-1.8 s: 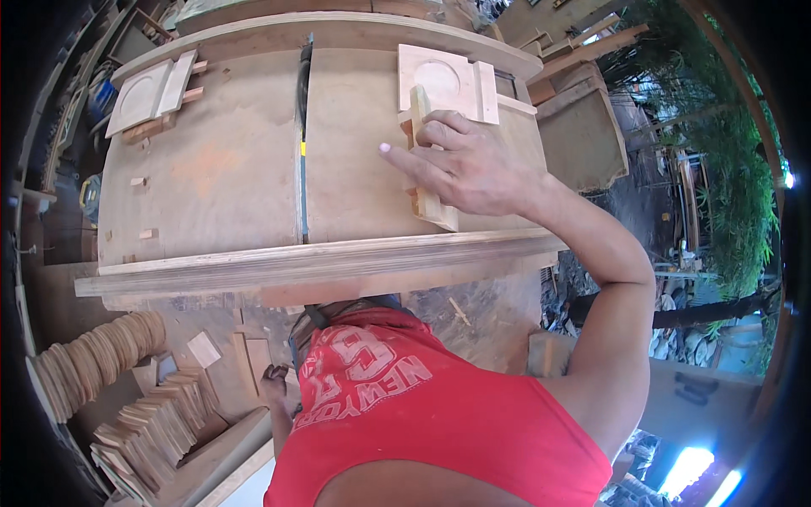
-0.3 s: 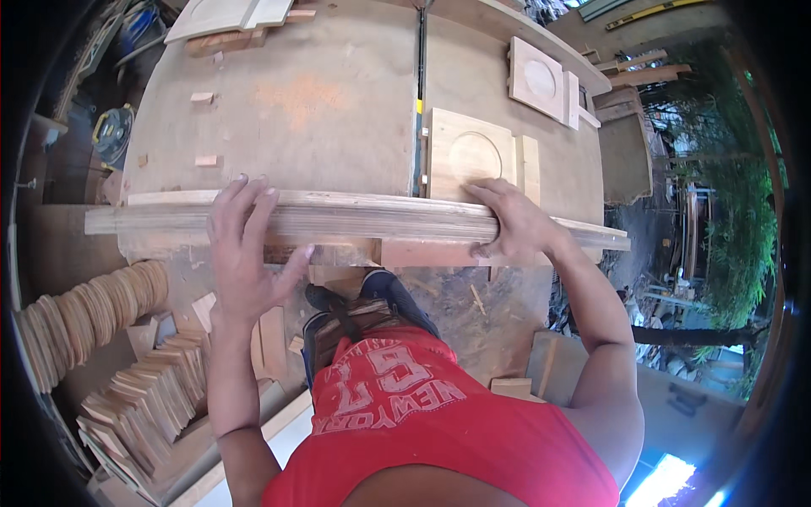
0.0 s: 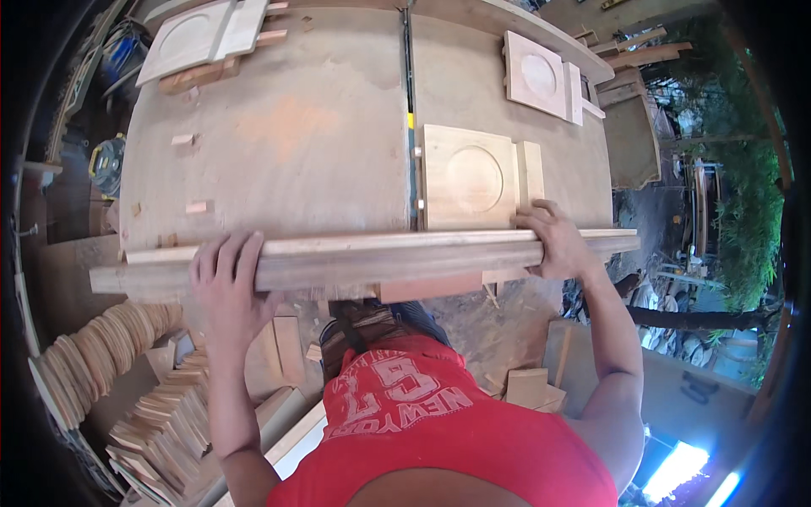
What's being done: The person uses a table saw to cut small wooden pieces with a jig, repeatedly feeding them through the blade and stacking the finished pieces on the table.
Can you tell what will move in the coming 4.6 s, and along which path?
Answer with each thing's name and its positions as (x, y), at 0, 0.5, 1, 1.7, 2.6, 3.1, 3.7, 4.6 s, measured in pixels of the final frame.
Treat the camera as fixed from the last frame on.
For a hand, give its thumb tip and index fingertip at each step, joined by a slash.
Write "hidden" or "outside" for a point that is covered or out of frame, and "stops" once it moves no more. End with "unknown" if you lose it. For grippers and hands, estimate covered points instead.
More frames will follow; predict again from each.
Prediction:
plywood crosscut sled: (408, 120) (406, 114) (407, 109) (399, 123) (397, 133) (398, 147) (398, 156) (423, 141)
yellowish wooden panel with round recess: (479, 179) (472, 192) (473, 184) (475, 192) (480, 206) (484, 213) (486, 219) (494, 221)
left hand: (280, 285)/(253, 235) (269, 289)/(245, 253) (267, 286)/(242, 247) (256, 305)/(247, 272) (257, 309)/(239, 279) (260, 323)/(236, 283) (256, 332)/(233, 292) (256, 338)/(231, 300)
right hand: (531, 264)/(519, 213) (528, 269)/(512, 230) (503, 271)/(480, 225) (513, 280)/(482, 236) (510, 202)/(544, 161) (504, 218)/(539, 161) (504, 225)/(544, 165) (508, 223)/(546, 158)

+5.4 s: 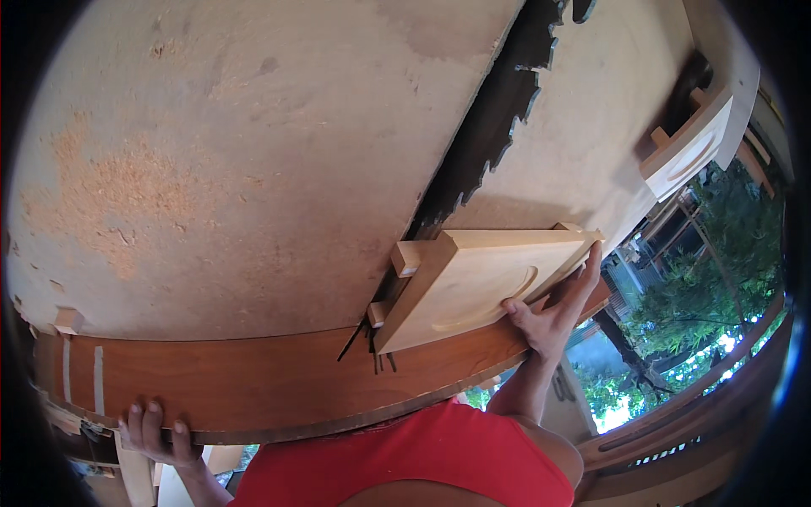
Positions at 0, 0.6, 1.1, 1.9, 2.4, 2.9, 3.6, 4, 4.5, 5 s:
plywood crosscut sled: (475, 108) (477, 107) (476, 108) (473, 106) (475, 104) (474, 104) (472, 103) (472, 103) (470, 102) (405, 109)
left hand: (182, 414)/(173, 419) (192, 416)/(172, 417) (188, 415)/(173, 418) (187, 416)/(172, 417) (189, 415)/(172, 417) (188, 417)/(173, 417) (186, 416)/(173, 417) (183, 416)/(171, 416) (185, 415)/(171, 416) (175, 394)/(154, 390)

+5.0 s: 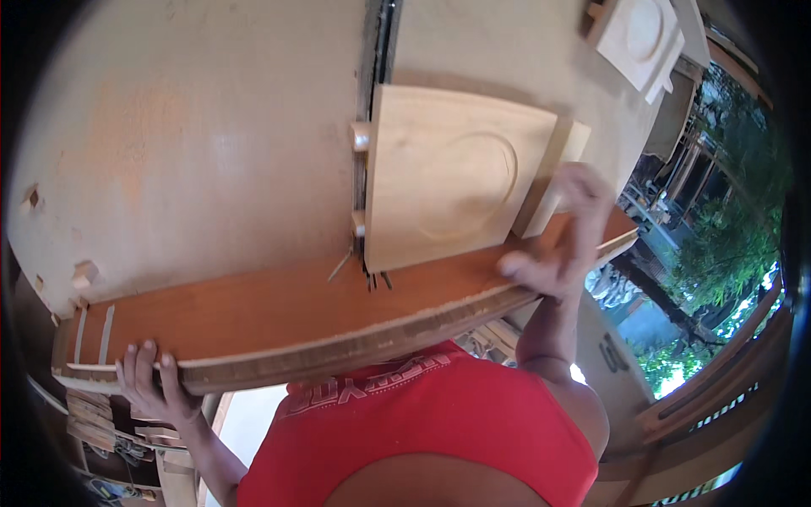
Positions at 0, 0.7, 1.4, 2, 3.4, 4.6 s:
plywood crosscut sled: (371, 70) (394, 112) (371, 134) (405, 100) (363, 47) outside
yellowish wooden panel with round recess: (466, 181) (480, 147) (476, 170) (477, 154) (469, 111) (465, 75)
left hand: (183, 361)/(161, 351) (193, 313)/(144, 297) (183, 271)/(173, 259) (217, 157)/(226, 135) (132, 280)/(80, 269) (112, 226)/(68, 211)
right hand: (485, 268)/(552, 171) (455, 270)/(466, 231) (450, 268)/(454, 225) (448, 256)/(447, 208) (441, 220)/(449, 161) (433, 178)/(440, 115)

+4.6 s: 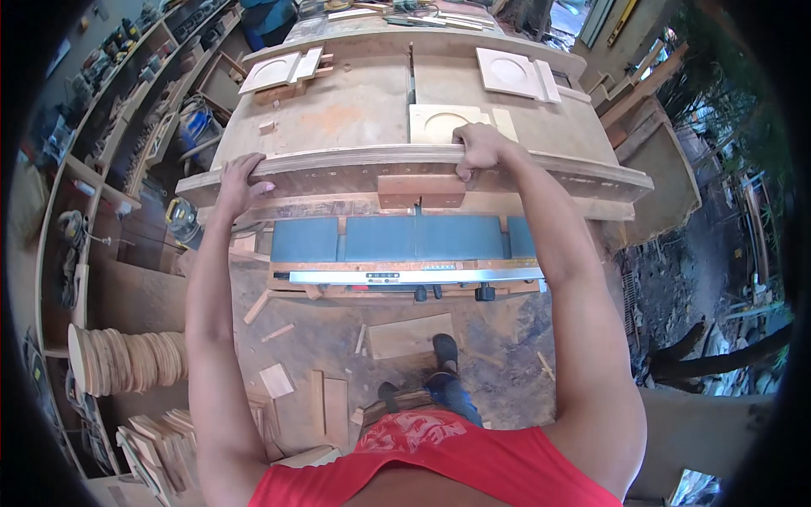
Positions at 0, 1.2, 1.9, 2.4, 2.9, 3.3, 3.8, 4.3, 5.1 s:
plywood crosscut sled: (409, 101) (395, 87) (407, 91) (405, 147) (408, 167) stops
yellowish wooden panel with round recess: (459, 127) (432, 117) (442, 115) (451, 185) (462, 206) (513, 216) (581, 154) (544, 117) (539, 117)
left hand: (272, 189)/(262, 157) (247, 326)/(248, 321) (351, 435)/(361, 447) (359, 437)/(365, 444) (352, 402)/(348, 404) (296, 381)/(300, 378) (300, 377)/(303, 379) (343, 416)/(345, 419) (184, 384)/(174, 383)
right hand: (467, 177)/(460, 153) (443, 171)/(443, 148) (437, 159)/(434, 140) (446, 254)/(442, 214) (476, 212)/(508, 180) (534, 191)/(549, 193) (592, 156)/(567, 149) (576, 114)/(575, 111) (573, 111)/(593, 99)

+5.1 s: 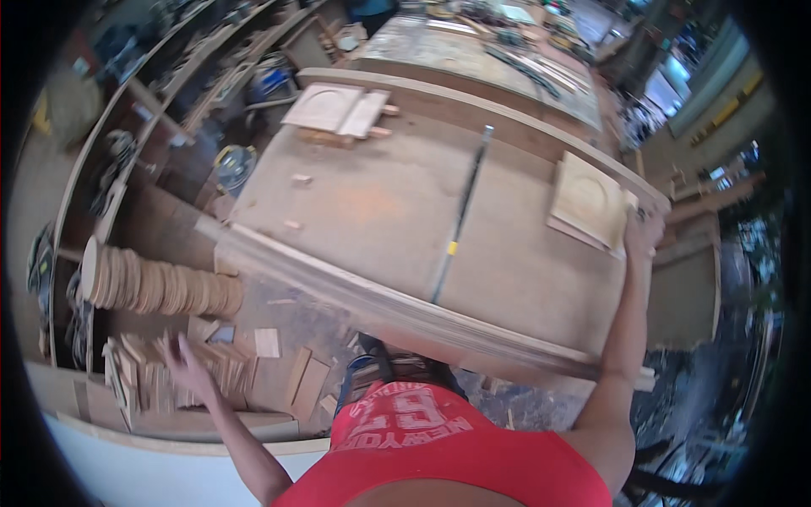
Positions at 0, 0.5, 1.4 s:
pale pink wooden panel with round recess: (336, 109) (336, 116) (377, 155)
left hand: (179, 342)/(169, 337) (308, 113)/(285, 111) (313, 191)/(321, 181)
right hand: (624, 205)/(646, 198) (601, 405)/(621, 395) (444, 264)/(456, 232)

